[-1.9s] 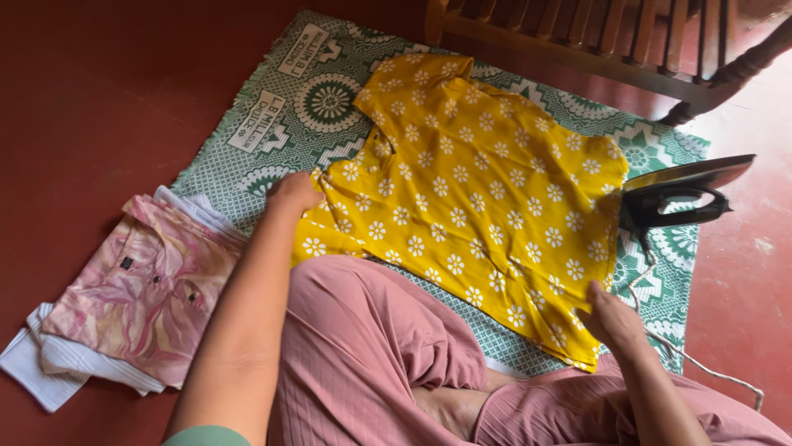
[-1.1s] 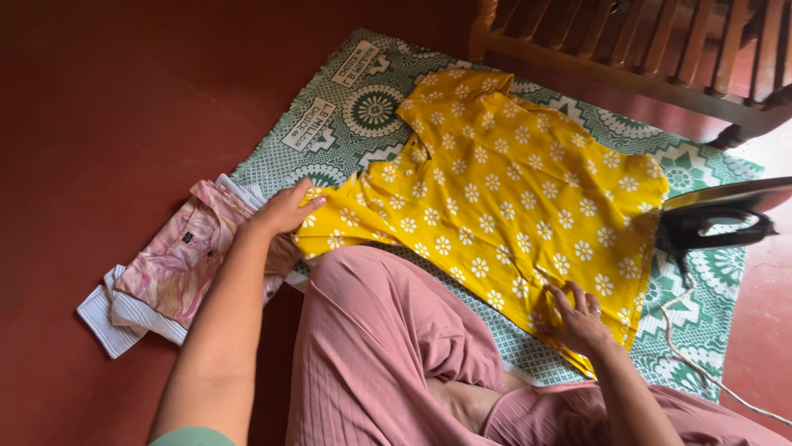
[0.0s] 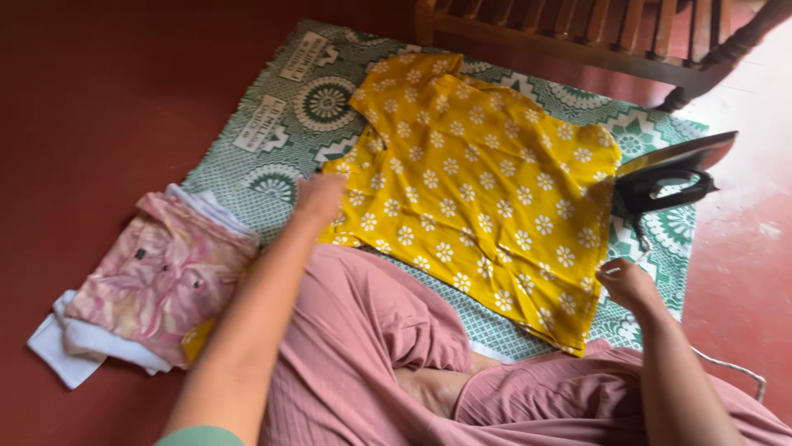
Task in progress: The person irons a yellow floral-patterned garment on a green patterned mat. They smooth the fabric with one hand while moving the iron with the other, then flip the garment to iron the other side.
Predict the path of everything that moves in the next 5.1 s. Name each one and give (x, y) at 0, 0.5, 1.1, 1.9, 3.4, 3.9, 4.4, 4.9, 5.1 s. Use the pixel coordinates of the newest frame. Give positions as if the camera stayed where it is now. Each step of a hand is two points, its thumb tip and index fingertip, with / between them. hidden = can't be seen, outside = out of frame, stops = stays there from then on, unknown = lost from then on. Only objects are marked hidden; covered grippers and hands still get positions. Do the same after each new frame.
yellow floral garment: (470, 192) (474, 180) (481, 184) (484, 179) (479, 179) (473, 169) stops
black corded clothes iron: (668, 177) (668, 177) (668, 177) (668, 177) (668, 177) (668, 177) (659, 187) (490, 229) (472, 242)
left hand: (336, 200)/(339, 194) (487, 308)/(493, 293) (518, 321)/(522, 312) (606, 346)/(595, 350) (364, 222)/(344, 191) (384, 215)/(358, 177) (406, 236)/(408, 195) stops
right hand: (593, 276)/(602, 269) (583, 279)/(600, 273) (592, 278)/(602, 278) (592, 268)/(603, 273) (538, 269)/(550, 240) (661, 205)/(704, 200) (671, 174)/(690, 182) (472, 223)/(482, 216) (456, 233)/(468, 228)

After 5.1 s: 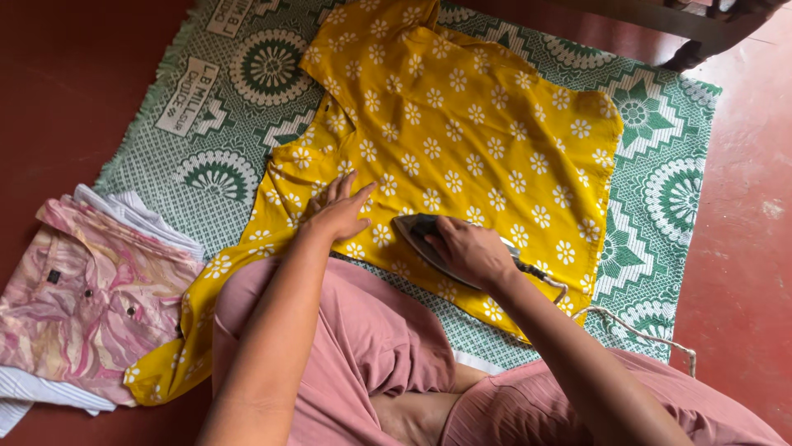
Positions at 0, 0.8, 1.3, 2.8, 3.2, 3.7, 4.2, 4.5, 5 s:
black corded clothes iron: (448, 248) (499, 269) (498, 286) (502, 259) (498, 259) (485, 285) (488, 285) (492, 275) (500, 278)
left hand: (368, 226)/(373, 183) (367, 225)/(372, 180) (368, 224)/(372, 179) (371, 224)/(372, 180) (371, 224)/(372, 180) (313, 206)/(303, 163) (297, 199)/(259, 170) (291, 194)/(267, 174) (365, 200)/(365, 164)
right hand: (430, 238)/(443, 229) (484, 268)/(498, 259) (487, 284)/(501, 274) (494, 239)/(513, 239) (488, 245)/(504, 240) (473, 285)/(484, 270) (478, 289)/(488, 273) (482, 271)/(498, 260) (494, 276)/(504, 263)

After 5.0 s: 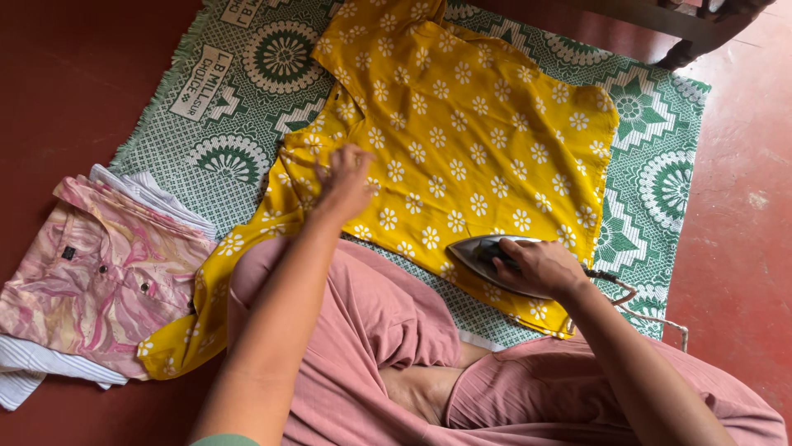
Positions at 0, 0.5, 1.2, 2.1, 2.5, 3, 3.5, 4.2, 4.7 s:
black corded clothes iron: (502, 264) (514, 258) (520, 266) (514, 238) (506, 242) (507, 272) (512, 276) (510, 258) (511, 243)
left hand: (371, 193)/(371, 158) (436, 260)/(437, 195) (433, 261)/(434, 196) unknown
right hand: (497, 262)/(506, 251) (505, 249)/(516, 243) (513, 257)/(525, 251) (504, 223)/(519, 222) (497, 233)/(509, 227) (494, 278)/(505, 267) (501, 283)/(511, 270) (501, 253)/(513, 244) (504, 234)/(515, 226)

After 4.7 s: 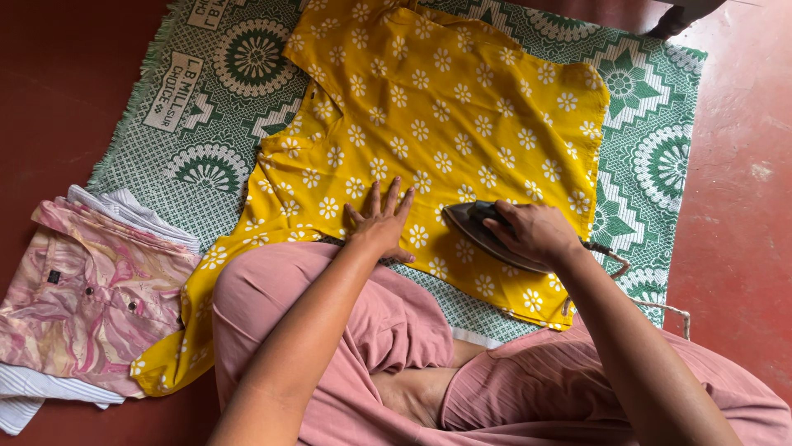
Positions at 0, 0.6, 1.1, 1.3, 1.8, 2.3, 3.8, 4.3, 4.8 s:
black corded clothes iron: (497, 234) (497, 220) (492, 243) (489, 250) (483, 247) (486, 217) (458, 243) (478, 254) (495, 246)
left hand: (410, 264)/(411, 187) (410, 264)/(411, 188) (408, 261)/(407, 186) (405, 259)/(402, 185) (409, 252)/(401, 186) (405, 256)/(402, 185) (398, 259)/(395, 181) (399, 261)/(396, 182) (394, 259)/(410, 186)
right hand: (489, 226)/(502, 215) (486, 205)/(502, 202) (478, 233)/(491, 225) (476, 243)/(486, 231) (472, 238)/(483, 228) (474, 201)/(489, 195) (440, 243)/(449, 227) (464, 261)/(473, 244) (485, 244)/(497, 233)

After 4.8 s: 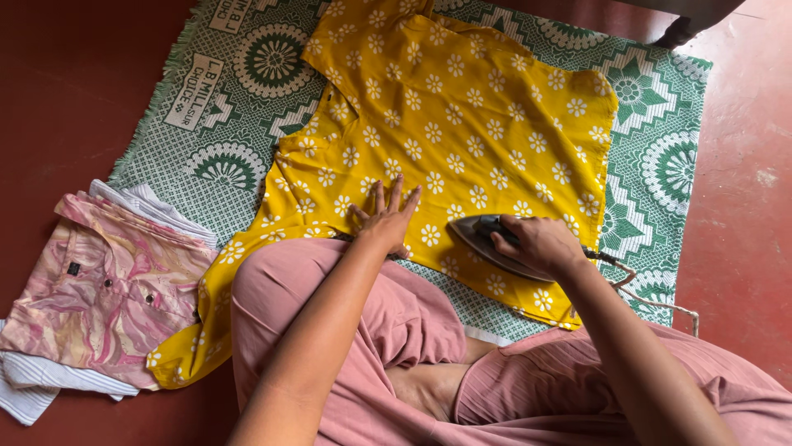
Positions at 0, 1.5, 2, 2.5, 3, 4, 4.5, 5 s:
yellow floral garment: (447, 145) (447, 145) (438, 141) (429, 138) (422, 136) (422, 134) (407, 125) (411, 123)
black corded clothes iron: (504, 244) (508, 249) (437, 224) (403, 220) (410, 228) (346, 192) (321, 167) (326, 178)
left hand: (403, 257)/(420, 186) (387, 224)/(378, 166) (314, 193)/(285, 174) (294, 191)/(274, 174) (283, 185)/(264, 168) (273, 200)/(247, 172) (276, 195)/(258, 174) (292, 149)/(290, 142)
right hand: (494, 242)/(505, 231) (505, 251)/(509, 232) (431, 224)/(437, 209) (397, 217)/(399, 200) (406, 228)/(406, 210) (334, 180)/(343, 168) (308, 153)/(319, 143) (315, 171)/(324, 159)

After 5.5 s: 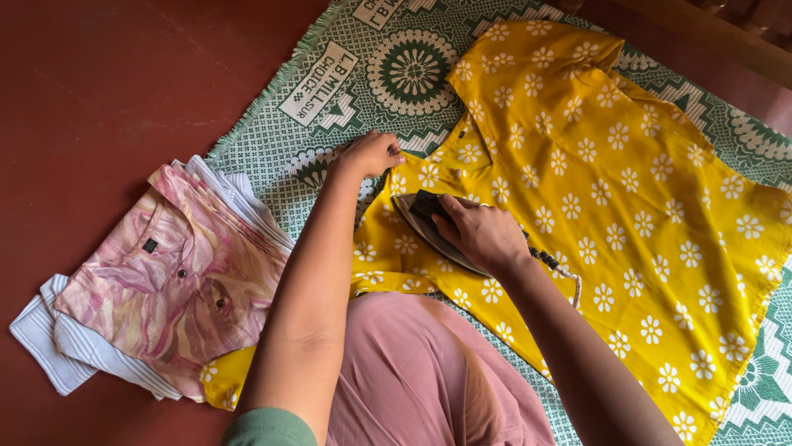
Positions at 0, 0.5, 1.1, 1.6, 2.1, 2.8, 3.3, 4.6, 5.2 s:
black corded clothes iron: (443, 229) (433, 215) (439, 226) (433, 210) (441, 230) (447, 248) (453, 253) (442, 246) (440, 251)
left hand: (404, 162)/(395, 153) (407, 157)/(391, 158) (374, 209)/(365, 211) (373, 210)/(361, 211) (369, 212)/(363, 211) stops
right hand: (435, 221)/(443, 205) (428, 197)/(442, 192) (435, 209)/(447, 199) (428, 190)/(442, 184) (434, 215)/(444, 200) (441, 241)/(450, 225) (446, 243)/(457, 225) (432, 234)/(444, 222) (432, 240)/(442, 229)

